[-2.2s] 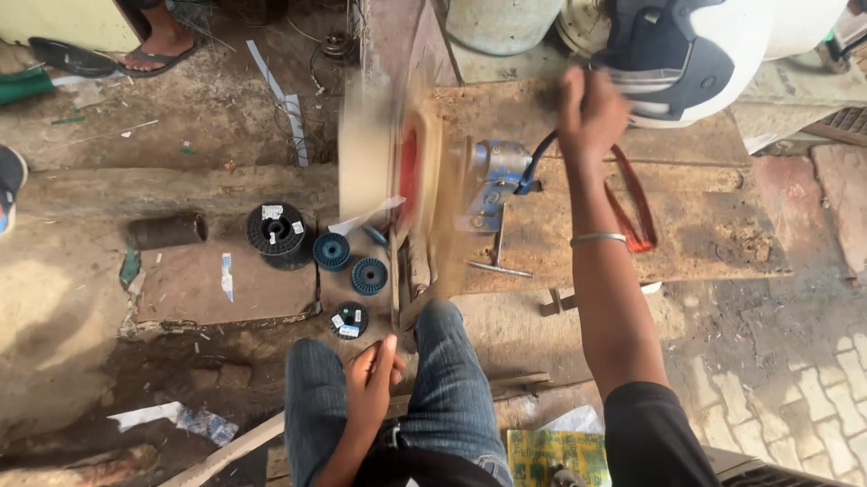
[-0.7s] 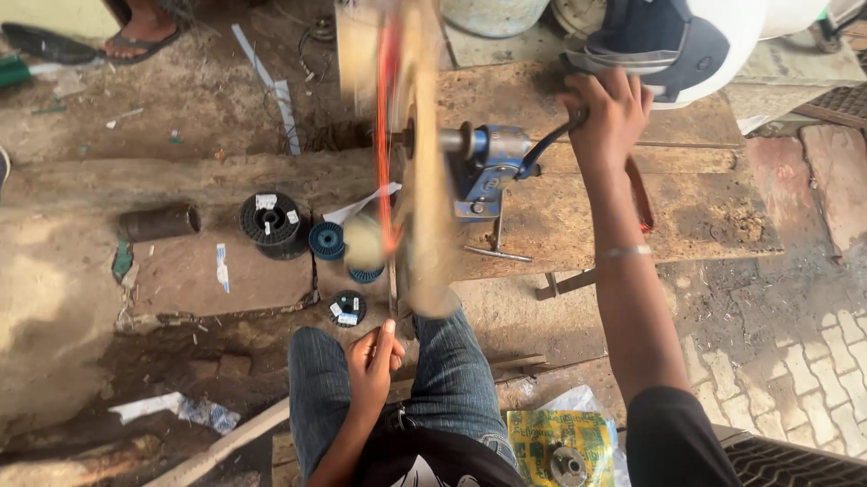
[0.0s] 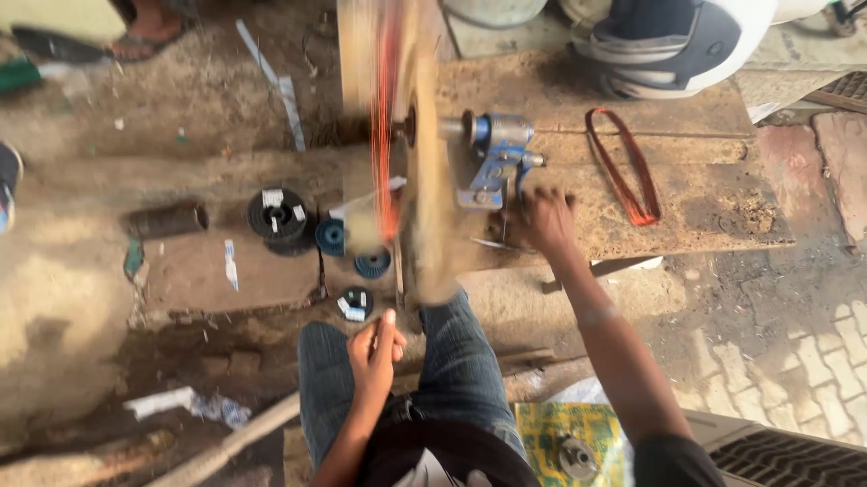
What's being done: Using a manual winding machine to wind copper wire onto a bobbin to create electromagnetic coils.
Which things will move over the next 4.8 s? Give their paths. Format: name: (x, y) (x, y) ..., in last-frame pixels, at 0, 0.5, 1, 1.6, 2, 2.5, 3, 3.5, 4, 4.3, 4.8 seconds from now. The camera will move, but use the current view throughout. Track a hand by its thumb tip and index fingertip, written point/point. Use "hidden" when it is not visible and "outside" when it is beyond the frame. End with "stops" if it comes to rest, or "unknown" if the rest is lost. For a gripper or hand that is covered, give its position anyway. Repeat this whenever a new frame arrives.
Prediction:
blue crank handle: (520, 183) (555, 158) (535, 146) (542, 191) (551, 119) (520, 164) (549, 180) (533, 111) (517, 185) (546, 179) (534, 118)
wooden winding form with copper coil: (409, 135) (409, 132) (405, 147) (410, 130) (410, 128) (408, 141) (407, 140) (401, 118) (401, 141) (404, 134) (407, 120)
right hand: (505, 215)/(523, 198) (575, 135)/(582, 139) (535, 119)/(536, 92) (551, 208)/(557, 191) (571, 82)/(585, 44) (504, 188)/(519, 161) (562, 178)/(573, 172) (557, 108)/(548, 49) (512, 221)/(526, 214) (555, 181)/(569, 175) (553, 107)/(556, 58)

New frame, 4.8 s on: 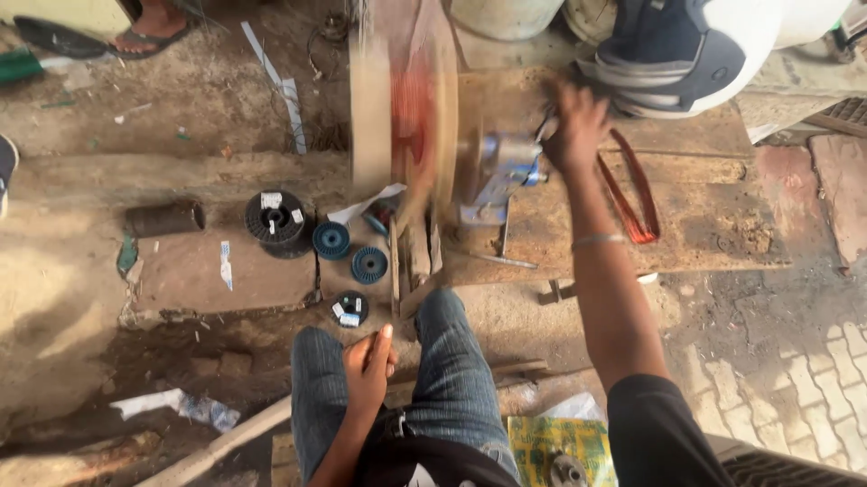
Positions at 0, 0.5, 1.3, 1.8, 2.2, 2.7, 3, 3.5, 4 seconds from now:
blue crank handle: (540, 138) (525, 204) (539, 132) (524, 203) (557, 173) (537, 161) (522, 195) (560, 177) (538, 160)
wooden winding form with copper coil: (412, 135) (406, 135) (409, 145) (405, 141) (413, 153) (414, 135) (409, 149) stops
right hand: (560, 127)/(565, 79) (516, 241)/(534, 237) (542, 131)/(553, 83) (511, 248)/(532, 239) (589, 149)/(595, 150) (524, 170)/(547, 121) (507, 226)/(528, 211) (599, 154)/(599, 156) (554, 136)/(549, 118)

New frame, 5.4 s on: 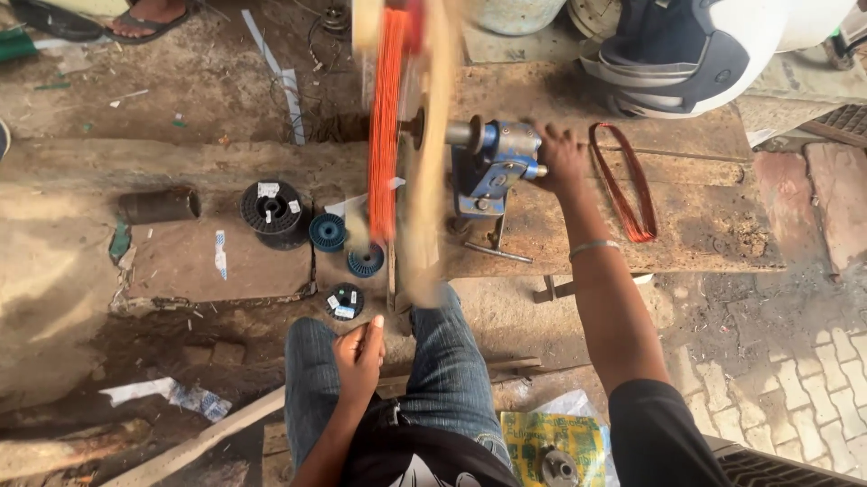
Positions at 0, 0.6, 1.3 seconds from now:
blue crank handle: (536, 157) (552, 205) (542, 164)
wooden winding form with copper coil: (409, 135) (413, 155) (414, 162)
left hand: (378, 320)/(381, 351) (386, 330)/(389, 361) (385, 302)/(383, 340)
right hand: (521, 185)/(524, 121) (555, 220)/(574, 211) (550, 152)/(537, 94)

